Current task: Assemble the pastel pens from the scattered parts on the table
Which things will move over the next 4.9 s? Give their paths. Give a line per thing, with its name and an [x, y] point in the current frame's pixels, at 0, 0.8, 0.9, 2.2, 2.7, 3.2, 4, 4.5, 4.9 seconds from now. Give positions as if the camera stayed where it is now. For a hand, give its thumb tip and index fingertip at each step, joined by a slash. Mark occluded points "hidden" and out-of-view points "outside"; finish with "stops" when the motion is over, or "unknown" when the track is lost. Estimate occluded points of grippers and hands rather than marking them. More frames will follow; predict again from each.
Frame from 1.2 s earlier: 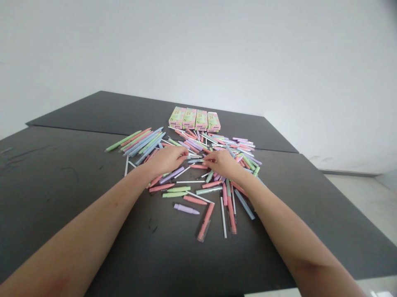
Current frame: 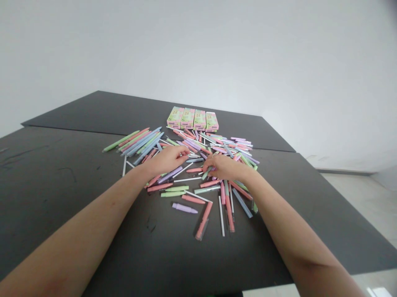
pale mint pen barrel: [207, 173] [206, 153] [206, 153] hidden hidden hidden hidden hidden hidden
left hand: [188, 157]/[191, 156] [192, 152]/[196, 150] [191, 152]/[196, 150] [172, 132]/[175, 137] [170, 132]/[172, 137] [173, 133]/[174, 140] [167, 129]/[169, 134] stops
right hand: [211, 174]/[205, 175] [207, 155]/[203, 153] [206, 154]/[203, 153] [197, 164]/[191, 165] [168, 170]/[161, 174] [173, 170]/[172, 170] [183, 162]/[179, 162] [151, 170]/[149, 166] [161, 167]/[157, 166]

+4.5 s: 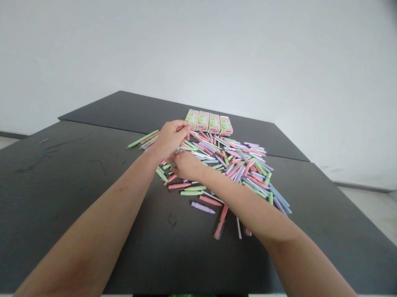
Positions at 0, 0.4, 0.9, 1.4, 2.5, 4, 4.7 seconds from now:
light green pen barrel: hidden [178, 164] [210, 155] [222, 154] [233, 143] [220, 170] [230, 163]
left hand: [192, 128]/[192, 134] [193, 131]/[193, 136] [206, 142]/[208, 140] [211, 147]/[213, 145] [203, 139]/[202, 142] [200, 143]/[202, 145] [202, 151]/[204, 155]
right hand: [172, 167]/[170, 164] [182, 166]/[178, 164] [214, 158]/[209, 152] [224, 153]/[219, 142] [231, 150]/[230, 142] [222, 178]/[221, 178] [231, 170]/[228, 172]

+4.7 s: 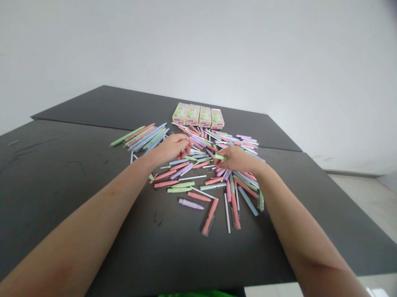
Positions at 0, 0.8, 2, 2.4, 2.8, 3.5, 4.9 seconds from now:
light green pen barrel: [220, 158] [216, 164] [219, 155] [209, 146] [194, 148] [195, 146] [196, 138]
left hand: [188, 146]/[191, 150] [197, 179]/[197, 177] [184, 158]/[184, 160] [184, 139]/[185, 145] [178, 129]/[184, 142] [183, 148]/[184, 147] [186, 139]/[187, 142]
right hand: [220, 165]/[217, 166] [216, 176]/[217, 176] [216, 159]/[217, 160] [205, 149]/[212, 158] [199, 155]/[195, 157] [193, 154]/[188, 153] [182, 138]/[184, 145]

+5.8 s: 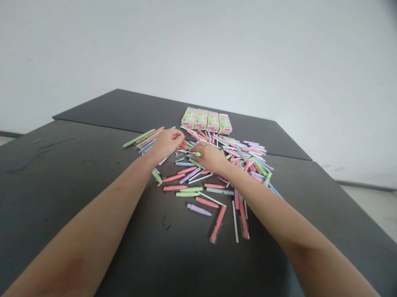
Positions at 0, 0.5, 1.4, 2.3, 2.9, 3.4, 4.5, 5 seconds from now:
light green pen barrel: [197, 153] [184, 151] [247, 149] [245, 153] [241, 155] [241, 154] [239, 154] [223, 155]
left hand: [186, 137]/[185, 142] [186, 136]/[187, 139] [216, 149]/[217, 149] [216, 152]/[220, 152] [217, 153]/[220, 157] [219, 155]/[224, 151] [217, 152]/[222, 152] [212, 148]/[217, 148]
right hand: [195, 155]/[190, 152] [181, 155]/[183, 152] [231, 144]/[225, 138] [223, 151]/[222, 150] [222, 154]/[218, 152] [219, 154]/[219, 152] [219, 153]/[220, 151] [219, 162]/[217, 162]

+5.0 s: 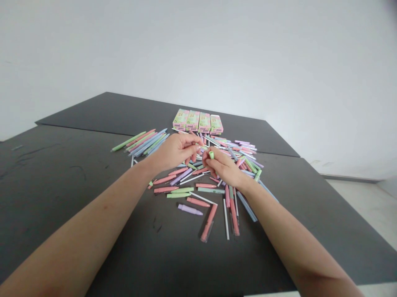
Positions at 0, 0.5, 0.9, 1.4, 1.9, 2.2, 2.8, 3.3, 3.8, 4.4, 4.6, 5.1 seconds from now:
light green pen barrel: [212, 155] [208, 158] [210, 164] [208, 166] [208, 167] [208, 167] [208, 167] [208, 167] [207, 156] [199, 144] [197, 142] [195, 140]
white pen refill: [192, 179] [192, 179] [192, 179] [192, 179] [192, 179] [192, 179] [192, 179] [192, 179] [192, 179] [192, 179] [192, 179] [185, 183]
left hand: [199, 148]/[204, 149] [200, 154]/[207, 156] [198, 152]/[205, 152] [196, 153]/[203, 152] [199, 153]/[203, 154] [198, 153]/[203, 155] [196, 154]/[202, 156] [197, 154]/[202, 156] [201, 150]/[202, 149] [201, 154]/[199, 154] [199, 152]/[199, 151] [198, 151]/[199, 149]
right hand: [208, 161]/[205, 162] [205, 165]/[205, 166] [204, 159]/[202, 163] [203, 160]/[203, 168] [203, 160]/[203, 168] [203, 161]/[203, 170] [202, 162]/[203, 169] [202, 161]/[202, 167] [209, 150]/[204, 152] [198, 167]/[197, 167] [191, 181]/[190, 183] [191, 180]/[191, 182]

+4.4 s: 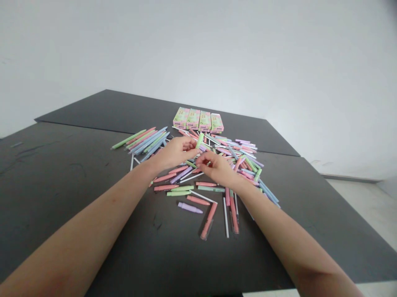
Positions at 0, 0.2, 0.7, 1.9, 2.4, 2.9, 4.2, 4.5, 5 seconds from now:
light green pen barrel: [199, 143] [197, 141] [196, 139] [201, 150] [203, 150] [207, 153] [206, 153] [202, 151] [197, 143]
white pen refill: [192, 177] [192, 177] [185, 181] [230, 148] [229, 131] hidden [216, 144] [209, 142] [201, 131]
left hand: [201, 153]/[199, 153] [200, 151]/[199, 150] [198, 149]/[199, 148] [199, 155]/[203, 150] [201, 157]/[206, 153] [204, 161]/[210, 159] [204, 162]/[207, 162] [203, 158]/[205, 159] [198, 152]/[202, 150]
right hand: [199, 165]/[197, 166] [191, 180]/[190, 182] [192, 178]/[191, 180] [223, 149]/[220, 150] [229, 134]/[226, 136] unknown

